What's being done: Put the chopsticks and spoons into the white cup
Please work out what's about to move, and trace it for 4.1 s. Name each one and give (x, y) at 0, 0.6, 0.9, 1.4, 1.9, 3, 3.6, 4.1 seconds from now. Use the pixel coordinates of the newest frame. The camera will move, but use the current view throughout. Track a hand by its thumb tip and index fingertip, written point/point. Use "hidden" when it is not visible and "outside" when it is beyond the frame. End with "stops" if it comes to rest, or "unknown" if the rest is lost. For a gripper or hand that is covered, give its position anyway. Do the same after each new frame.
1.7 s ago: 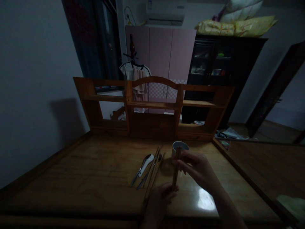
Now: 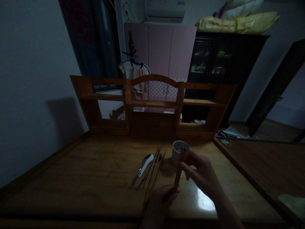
left hand: (177, 194)/(180, 187) (177, 194)/(180, 190) (178, 194)/(181, 189) (179, 193)/(182, 191) (178, 193)/(181, 191) (177, 192)/(180, 190) (177, 196)/(180, 191) (176, 194)/(179, 194)
right hand: (178, 163)/(184, 166) (178, 166)/(177, 169) (179, 167)/(177, 171) (178, 169)/(177, 172) (177, 168)/(177, 172) (177, 168)/(176, 171) (177, 169)/(175, 171) (175, 170)/(175, 171)

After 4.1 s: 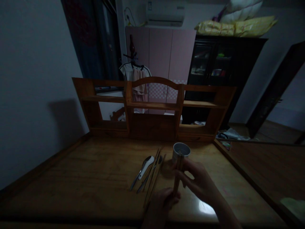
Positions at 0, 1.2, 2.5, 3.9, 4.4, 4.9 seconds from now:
pair of wooden chopsticks: (178, 177) (183, 173) (182, 142) stops
left hand: (177, 197)/(180, 197) (176, 199)/(179, 194) (176, 194)/(177, 185) (168, 185)/(168, 179) (165, 182)/(167, 178) (166, 173)/(166, 172)
right hand: (175, 172)/(176, 174) (180, 175)/(179, 175) (181, 139)/(182, 141) unknown

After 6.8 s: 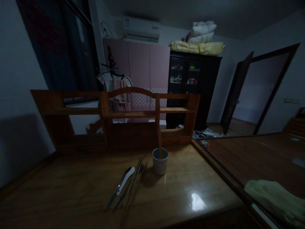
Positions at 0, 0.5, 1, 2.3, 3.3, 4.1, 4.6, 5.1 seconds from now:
wooden chopstick: (133, 180) (133, 180) (132, 180) (137, 172) (156, 176) (156, 176) (156, 175) (154, 177)
wooden chopstick: (139, 182) (139, 182) (138, 182) (154, 178) (157, 176) (157, 175) (156, 174) (154, 177)

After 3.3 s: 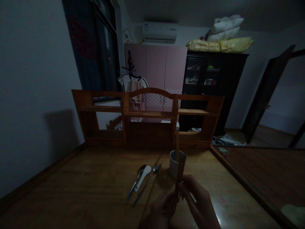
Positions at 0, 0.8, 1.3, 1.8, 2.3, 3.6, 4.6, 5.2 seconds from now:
wooden chopstick: (178, 180) (176, 179) (177, 178) (176, 180) (191, 136) (183, 147) stops
wooden chopstick: (180, 180) (179, 179) (179, 178) (177, 180) (192, 136) (184, 147) stops
right hand: (182, 187)/(179, 183) (178, 187)/(176, 184) (178, 184)/(176, 179) (178, 177)/(177, 177) (198, 126)/(199, 126) (180, 148)/(182, 148) (180, 149)/(182, 149) (205, 135)/(205, 133)

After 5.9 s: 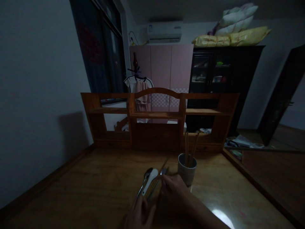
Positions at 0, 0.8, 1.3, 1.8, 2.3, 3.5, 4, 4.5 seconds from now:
wooden chopstick: (155, 193) (158, 181) (164, 174) (173, 182) (168, 187) (170, 190) (167, 193) (165, 195)
wooden chopstick: (160, 172) (160, 172) (160, 172) (160, 172) (160, 172) (160, 172) (154, 185) (154, 180)
left hand: (152, 205)/(149, 207) (148, 209)/(151, 207) (155, 200)/(158, 202) (151, 183)/(153, 182) (151, 186)/(153, 186) (149, 191)/(152, 189) (145, 191)/(147, 185) unknown
right hand: (165, 184)/(159, 184) (170, 198)/(166, 196) (163, 178)/(164, 183) (174, 178)/(169, 176) (166, 181)/(165, 186) (167, 177)/(167, 183) (165, 175)/(165, 184) (164, 177)/(165, 187)

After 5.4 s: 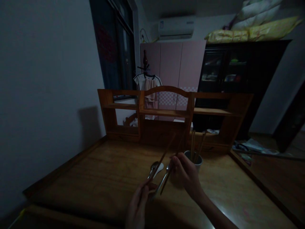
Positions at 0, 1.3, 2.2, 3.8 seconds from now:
wooden chopstick: (171, 167) (184, 173) (187, 176) (198, 156)
wooden chopstick: (161, 162) (181, 173) (185, 176) (197, 156)
left hand: (147, 186)/(149, 182) (182, 197)/(182, 195) (181, 202)/(183, 196) (170, 196)/(170, 208)
right hand: (175, 159)/(173, 165) (184, 178)/(183, 181) (187, 171)/(183, 164) unknown

